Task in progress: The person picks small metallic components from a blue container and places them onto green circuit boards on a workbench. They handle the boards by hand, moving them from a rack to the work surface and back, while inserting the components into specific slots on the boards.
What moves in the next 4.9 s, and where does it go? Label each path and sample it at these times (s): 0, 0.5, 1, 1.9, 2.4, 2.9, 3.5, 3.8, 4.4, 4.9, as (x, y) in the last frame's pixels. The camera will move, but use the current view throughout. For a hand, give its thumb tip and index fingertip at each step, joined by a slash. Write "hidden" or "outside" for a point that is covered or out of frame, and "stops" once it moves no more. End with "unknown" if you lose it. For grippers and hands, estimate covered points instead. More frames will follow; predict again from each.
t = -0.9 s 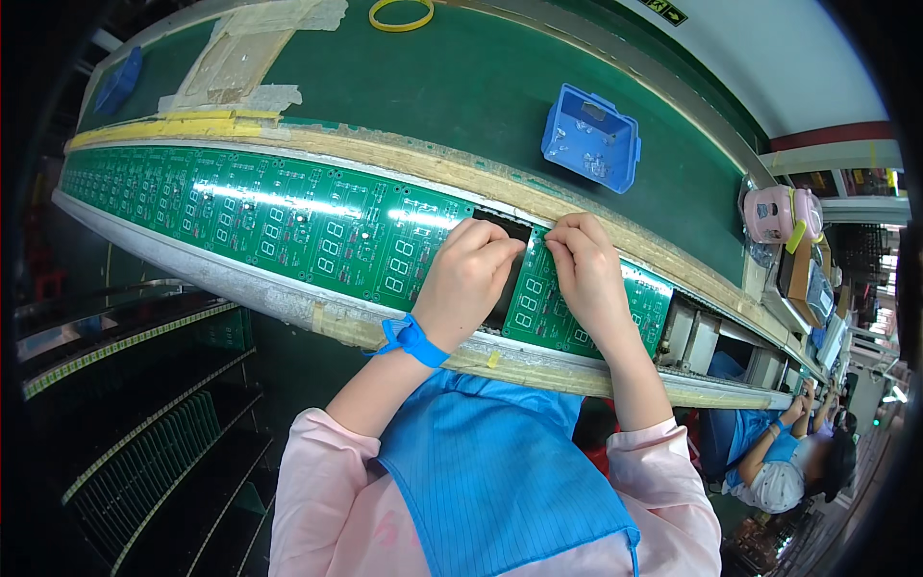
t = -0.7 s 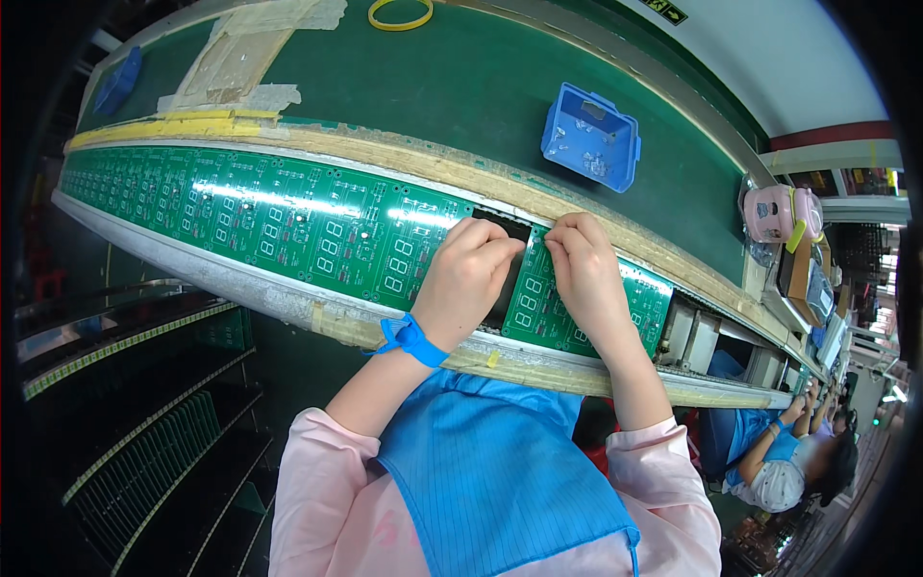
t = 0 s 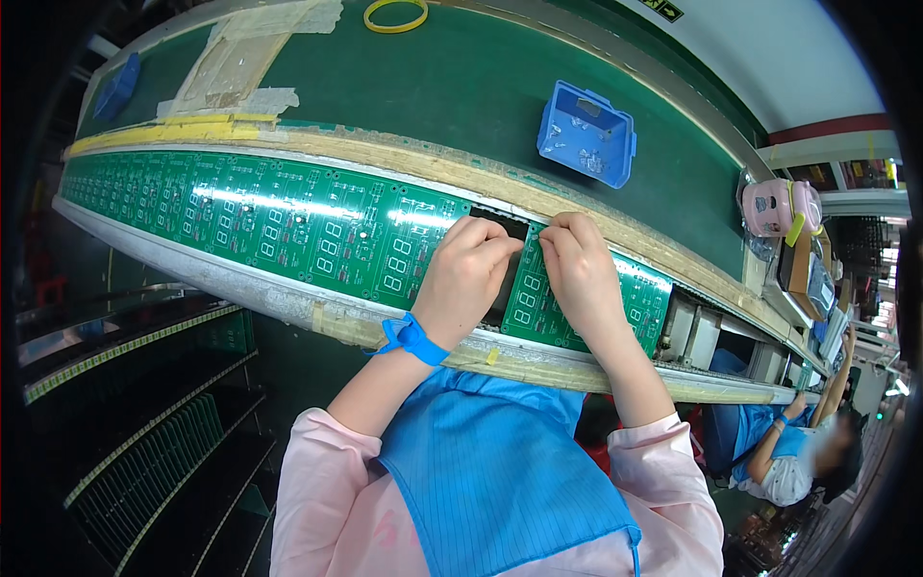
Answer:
left hand: (505, 254)/(517, 245) (499, 255)/(509, 244) (490, 250)/(497, 232) (473, 244)/(477, 239) (465, 247)/(470, 244) (445, 260)/(448, 249) (434, 327)/(426, 287) (427, 328)/(417, 286) (424, 312)/(411, 268) (433, 305)/(429, 265)
right hand: (544, 248)/(547, 237) (572, 256)/(581, 225) (673, 336)/(684, 317) (671, 351)/(681, 338) (672, 355)/(683, 342) (674, 367)/(686, 349) (708, 415)/(717, 401) (707, 408)/(722, 393) (701, 398)/(702, 381) (694, 390)/(696, 378)

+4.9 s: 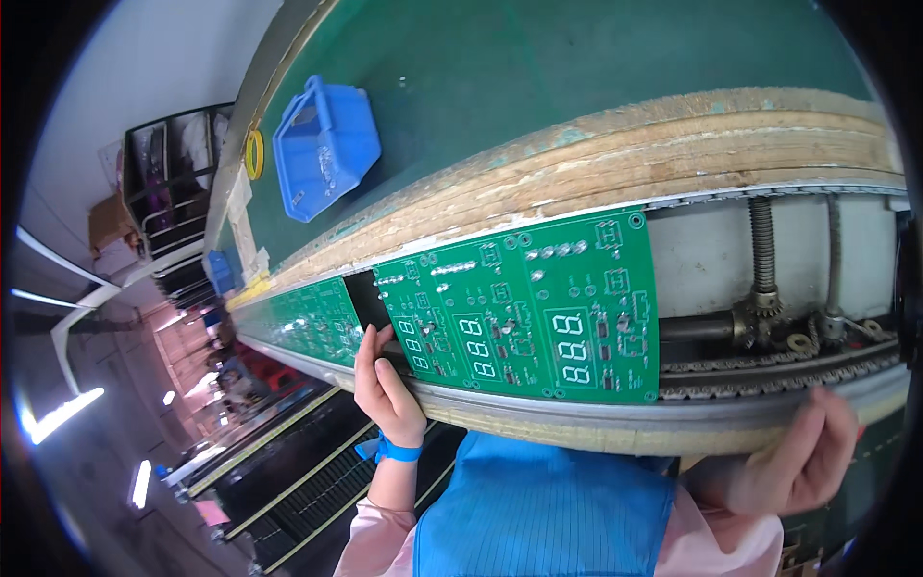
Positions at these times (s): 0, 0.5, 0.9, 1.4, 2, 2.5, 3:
green circuit board panel: (498, 307) (498, 307) (464, 349) (718, 419) hidden hidden hidden
green circuit board panel: (323, 319) (323, 319) (323, 319) (322, 324) (438, 284) (483, 270) (483, 270)
left hand: (378, 360)/(369, 326) (396, 353)/(352, 322) (407, 354)/(339, 338) (409, 347)/(348, 324) (530, 404)/(488, 342) (342, 128)/(351, 124) (349, 122)/(362, 112)
right hand: (816, 424)/(825, 395) (499, 398)/(488, 372) (444, 343)/(409, 289) (698, 323)/(850, 270) (803, 179)/(836, 90) (389, 110)/(394, 107) (401, 105)/(399, 100)

